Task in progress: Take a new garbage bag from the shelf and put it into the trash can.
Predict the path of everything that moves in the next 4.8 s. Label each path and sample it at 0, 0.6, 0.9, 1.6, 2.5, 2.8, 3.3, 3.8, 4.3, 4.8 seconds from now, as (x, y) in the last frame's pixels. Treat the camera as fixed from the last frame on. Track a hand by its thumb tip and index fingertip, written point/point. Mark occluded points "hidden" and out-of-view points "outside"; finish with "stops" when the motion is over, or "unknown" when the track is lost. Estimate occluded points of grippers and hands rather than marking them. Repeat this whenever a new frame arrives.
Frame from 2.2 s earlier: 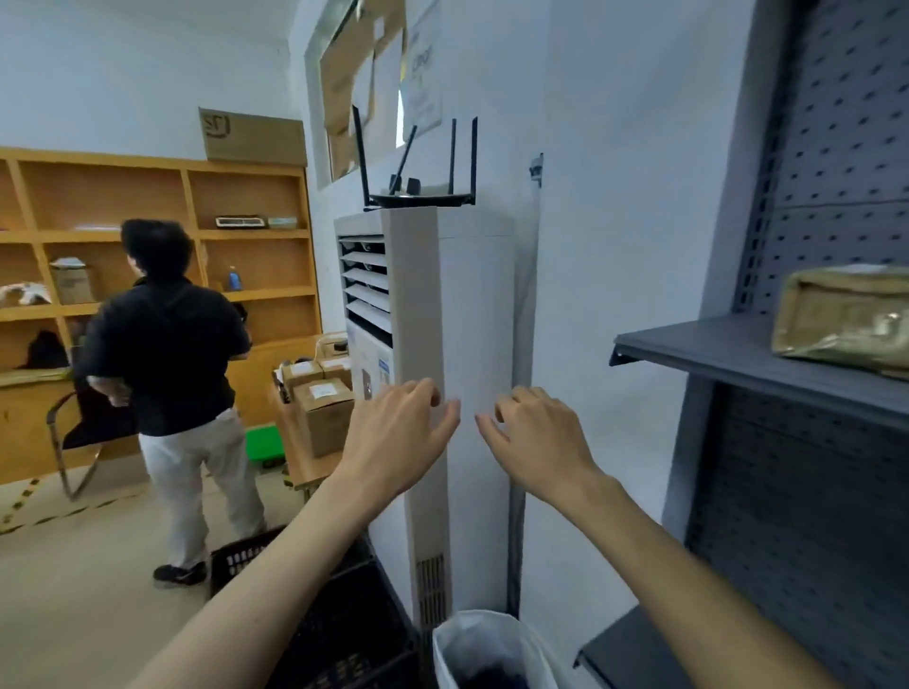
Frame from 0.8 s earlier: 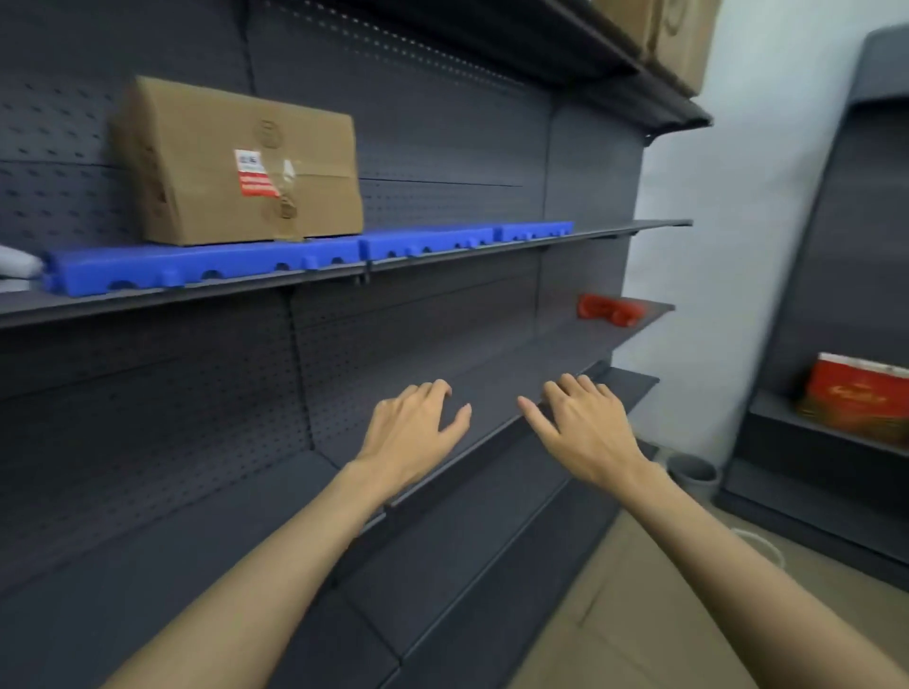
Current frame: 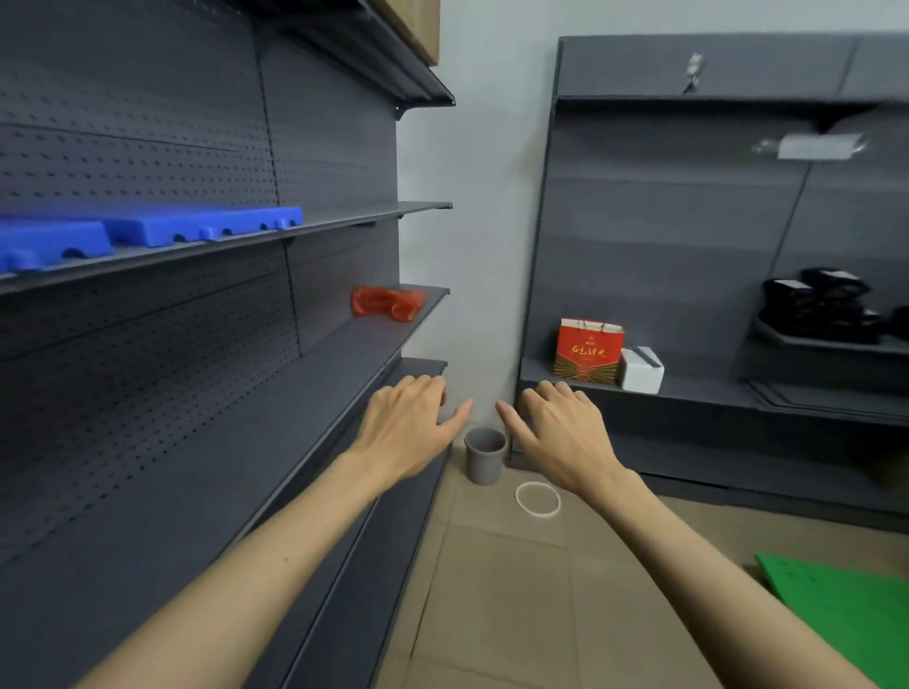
red plastic garbage bag: (388, 303) (388, 303) (388, 303) (388, 303) (388, 303) (388, 303) (388, 303) (402, 310) (454, 311) (489, 326)
left hand: (466, 402)/(436, 410) (469, 338)/(449, 346) (479, 319)/(465, 323) (480, 290)/(471, 294) (418, 283)/(411, 285) (410, 285)/(401, 285) (393, 293)/(384, 293) (392, 293)/(382, 284) (442, 292)/(437, 290) (474, 305)/(474, 305)
right hand: (503, 405)/(533, 425) (491, 337)/(511, 348) (500, 319)/(518, 332) (498, 290)/(507, 301) (439, 284)/(446, 290) (431, 289)/(434, 291) (413, 298)/(410, 291) (428, 290)/(435, 298) (480, 296)/(481, 293) (507, 312)/(510, 311)

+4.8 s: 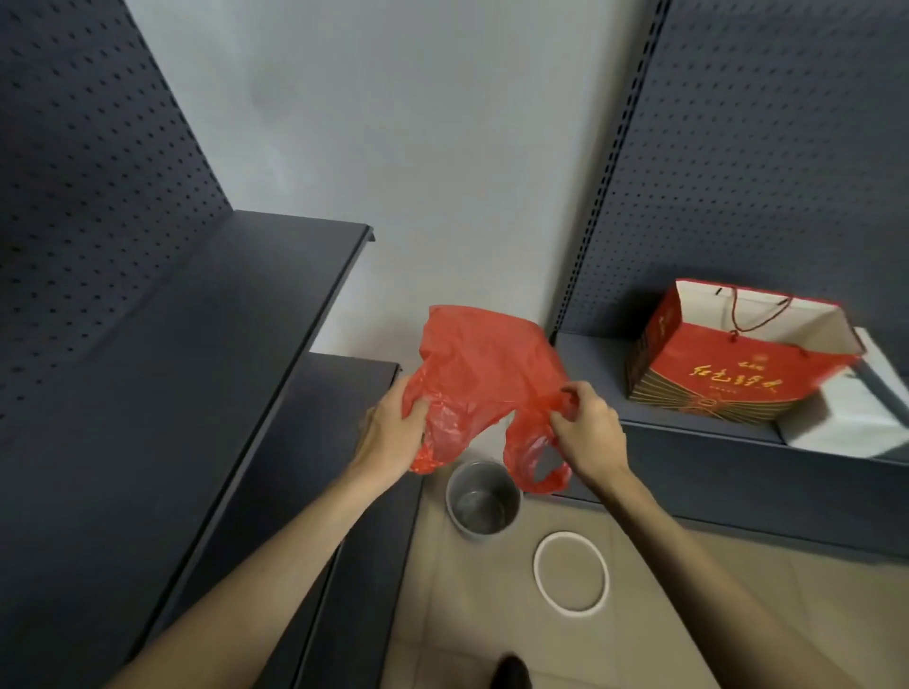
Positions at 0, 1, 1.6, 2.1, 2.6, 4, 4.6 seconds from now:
red plastic garbage bag: (486, 381) (488, 496) (492, 509) (493, 510) (484, 512) (484, 501) (488, 500)
left hand: (426, 391)/(430, 379) (462, 491)/(463, 487) (473, 503)/(479, 503) (470, 499)/(472, 503) (468, 499)/(473, 482) (452, 479)/(447, 470) (480, 523)/(479, 507)
right hand: (553, 412)/(562, 389) (519, 490)/(514, 483) (524, 506)/(519, 501) (529, 507)/(526, 504) (512, 496)/(508, 494) (512, 489)/(523, 486) (492, 512)/(503, 495)

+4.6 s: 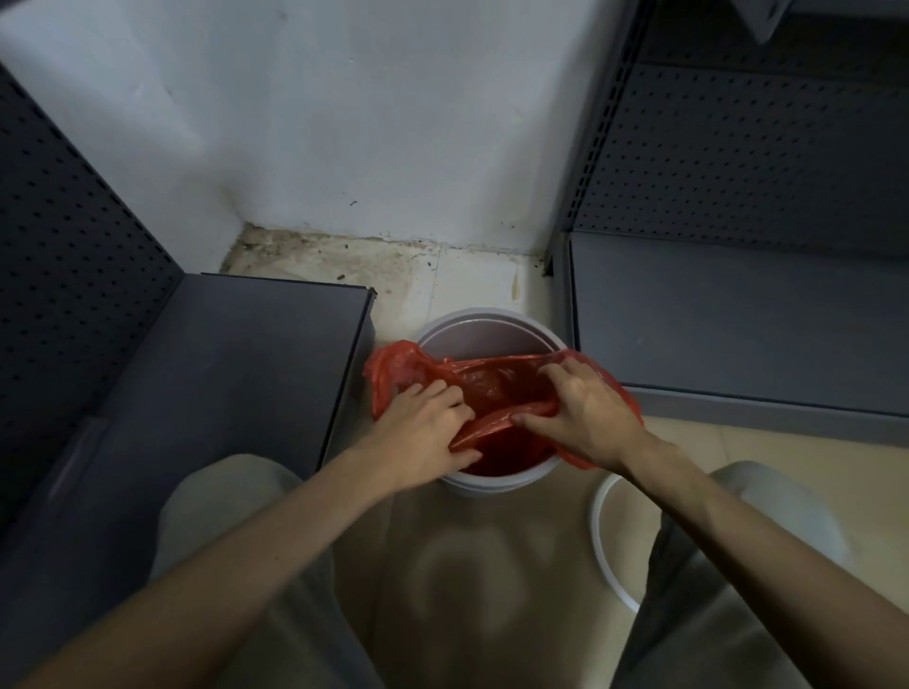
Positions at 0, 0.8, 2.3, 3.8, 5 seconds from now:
red plastic garbage bag: (494, 402) (498, 416) (490, 394) (489, 447) (483, 436)
gray round trash can: (490, 401) (490, 401) (490, 401) (489, 434) (484, 436)
left hand: (485, 446)/(480, 408) (426, 479)/(426, 480) (432, 440)/(431, 351) (428, 364)/(427, 348) (433, 342)/(419, 341)
right hand: (515, 416)/(538, 376) (578, 486)/(554, 479) (567, 433)/(577, 386) (554, 367)/(563, 364) (556, 342)/(556, 360)

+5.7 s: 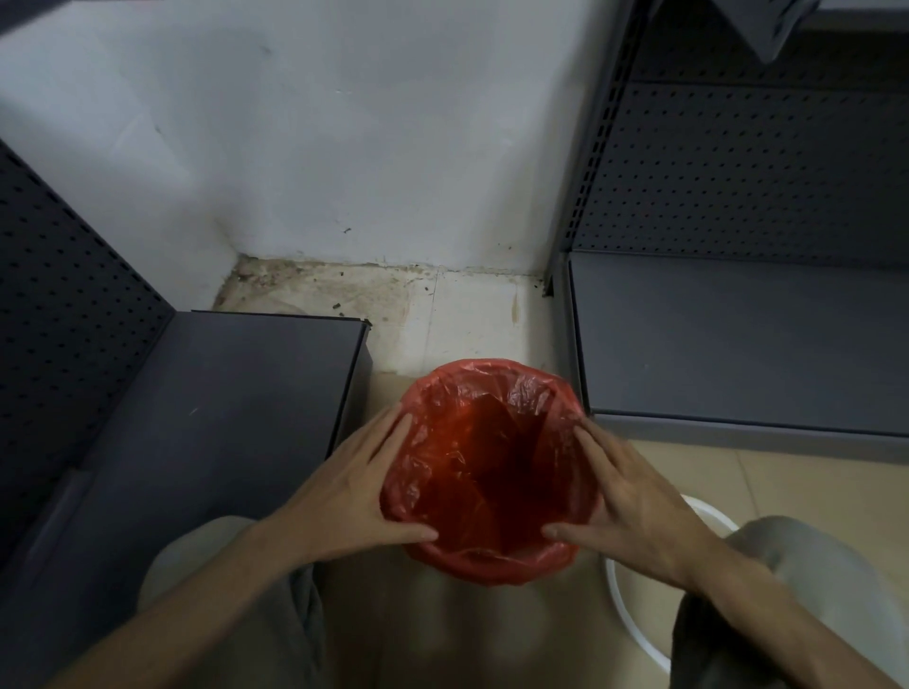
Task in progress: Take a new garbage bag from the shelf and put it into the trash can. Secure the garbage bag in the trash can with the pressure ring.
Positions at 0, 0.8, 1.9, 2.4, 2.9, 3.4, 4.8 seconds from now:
red plastic garbage bag: (490, 469) (479, 414) stops
white plastic pressure ring: (673, 585) (673, 585) (697, 593) (738, 586) (703, 422) (468, 404) (480, 411)
gray round trash can: (490, 472) (479, 417) (473, 428) stops
left hand: (440, 540)/(410, 401) (437, 471)/(407, 350) (649, 535)/(633, 510) (655, 508)/(648, 494) (582, 361)/(570, 347) (381, 364)/(375, 345) (411, 377)/(402, 332)
right hand: (547, 532)/(573, 415) (534, 471)/(558, 360) (771, 627)/(797, 648) (827, 642)/(840, 659) (823, 433)/(842, 445) (554, 381)/(557, 342) (546, 382)/(552, 356)

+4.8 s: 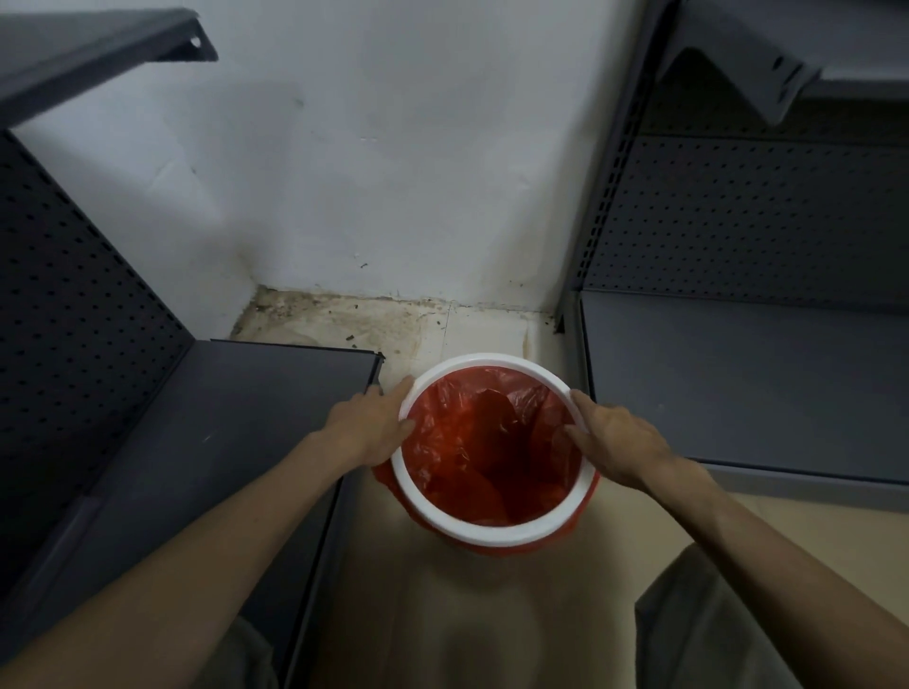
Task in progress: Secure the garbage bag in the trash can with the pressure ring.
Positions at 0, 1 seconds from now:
left hand: (424, 412)/(417, 367) (455, 520)/(417, 396)
right hand: (560, 420)/(566, 394) (537, 526)/(569, 401)

